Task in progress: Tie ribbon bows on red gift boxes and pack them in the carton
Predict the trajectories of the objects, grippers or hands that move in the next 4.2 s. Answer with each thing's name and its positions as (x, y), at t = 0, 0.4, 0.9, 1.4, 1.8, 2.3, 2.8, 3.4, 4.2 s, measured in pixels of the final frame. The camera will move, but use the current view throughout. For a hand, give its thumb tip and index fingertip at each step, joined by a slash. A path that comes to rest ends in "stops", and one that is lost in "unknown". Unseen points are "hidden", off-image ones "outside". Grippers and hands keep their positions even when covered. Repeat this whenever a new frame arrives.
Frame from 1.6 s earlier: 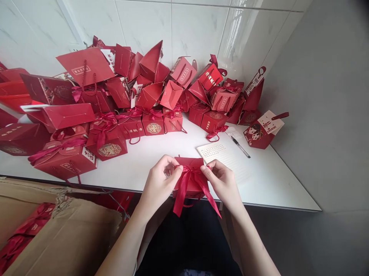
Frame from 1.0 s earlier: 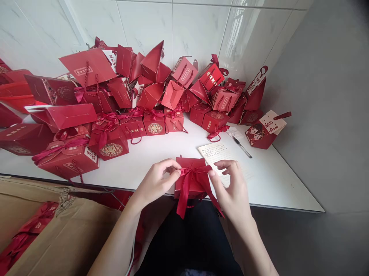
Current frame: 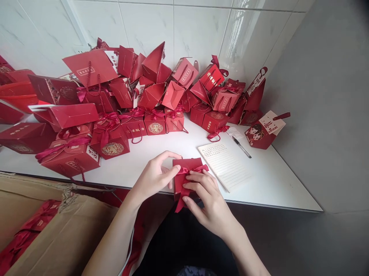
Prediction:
red gift box with ribbon bow: (187, 177) (187, 177) (191, 177) (192, 176) (193, 176) (195, 175) stops
left hand: (180, 166)/(179, 162) (182, 168)/(174, 179) (179, 165)/(170, 176) (179, 165)/(172, 177) (179, 166)/(173, 178) (183, 165)/(175, 176) (183, 165)/(176, 175) stops
right hand: (186, 197)/(183, 188) (186, 196)/(183, 189) (209, 158)/(210, 173) (207, 164)/(212, 175) (212, 167)/(214, 180) (207, 197)/(214, 210) (210, 194)/(211, 207) (209, 157)/(216, 174) (216, 194)/(215, 161)

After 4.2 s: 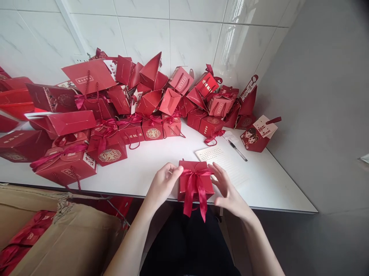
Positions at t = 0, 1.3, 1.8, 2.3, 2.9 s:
red gift box with ribbon bow: (195, 181) hidden (226, 192) (217, 187) (220, 185)

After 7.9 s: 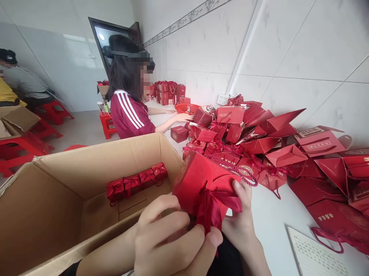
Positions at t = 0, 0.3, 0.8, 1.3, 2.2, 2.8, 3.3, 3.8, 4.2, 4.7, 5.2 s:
red gift box with ribbon bow: (206, 188) (205, 185) (207, 189) (210, 191) (215, 193) (219, 193) (222, 199) (218, 202) (217, 203) (215, 205) (170, 183)
left hand: (200, 212)/(213, 243) (203, 208)/(210, 235) (179, 174)/(172, 150) (206, 221)/(208, 232) (219, 225)/(223, 249) (208, 210)/(209, 228) (223, 241)/(218, 265) (220, 247)/outside (226, 241)/outside (211, 246)/(218, 271) (167, 154)/(172, 166)
right hand: (213, 200)/(237, 184) (215, 198)/(236, 180) (214, 201)/(236, 180) (215, 203)/(241, 188) (218, 206)/(251, 194) (219, 207)/(250, 192) (225, 213)/(265, 207) (222, 215)/(262, 208) (220, 215)/(260, 207) (217, 217)/(251, 205) (200, 181)/(184, 173)

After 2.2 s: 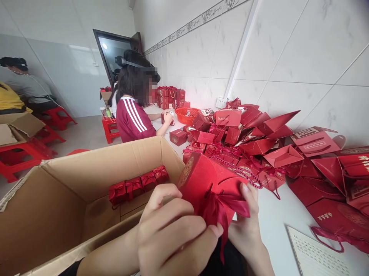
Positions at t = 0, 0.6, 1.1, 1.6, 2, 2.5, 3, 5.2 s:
red gift box with ribbon bow: (212, 188) (215, 189) (218, 193) (214, 196) (213, 196) (211, 198) (171, 182) (100, 200)
left hand: (213, 210)/(217, 233) (205, 202)/(205, 218) (217, 227)/(213, 247) (215, 232)/(214, 263) (219, 225)/(215, 266) (205, 227)/(211, 246) (168, 154)/(173, 166) (109, 195)/(110, 195)
right hand: (216, 203)/(244, 188) (217, 204)/(243, 187) (222, 209)/(255, 198) (220, 210)/(252, 199) (218, 211)/(251, 199) (215, 213)/(243, 197) (199, 180)/(184, 174) (183, 200)/(183, 189)

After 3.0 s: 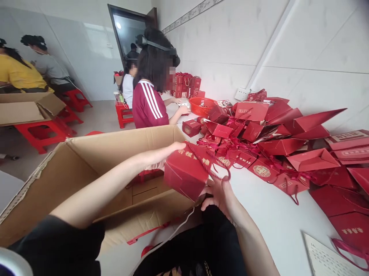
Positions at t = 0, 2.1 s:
red gift box with ribbon bow: (188, 172) (115, 178)
left hand: (188, 143)/(190, 156) (123, 175)/(124, 175)
right hand: (221, 173)/(200, 165) (195, 189)/(195, 179)

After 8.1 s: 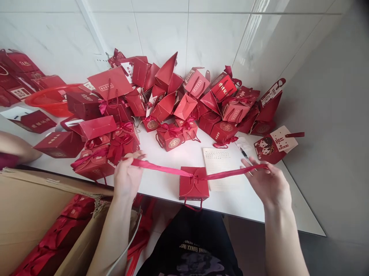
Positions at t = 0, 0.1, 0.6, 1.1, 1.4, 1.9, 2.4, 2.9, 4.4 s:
red gift box with ribbon and cord handles: (194, 185) (193, 185) (195, 191) (193, 182) (195, 179) (196, 191) (198, 193) (192, 193) (189, 188)
left hand: (135, 157)/(134, 161) (151, 145)/(150, 152) (185, 134)/(194, 136) (184, 172)/(182, 170) (185, 170)/(178, 180) (183, 183)/(178, 195) (192, 179)/(190, 185) (185, 181)/(185, 187) (173, 182)/(167, 194)
right hand: (264, 162)/(264, 170) (261, 150)/(254, 158) (238, 140)/(217, 141) (202, 180)/(213, 190) (204, 180)/(212, 184) (210, 187)/(213, 181) (207, 195)/(211, 199) (206, 186)/(215, 197) (204, 184)/(208, 191)

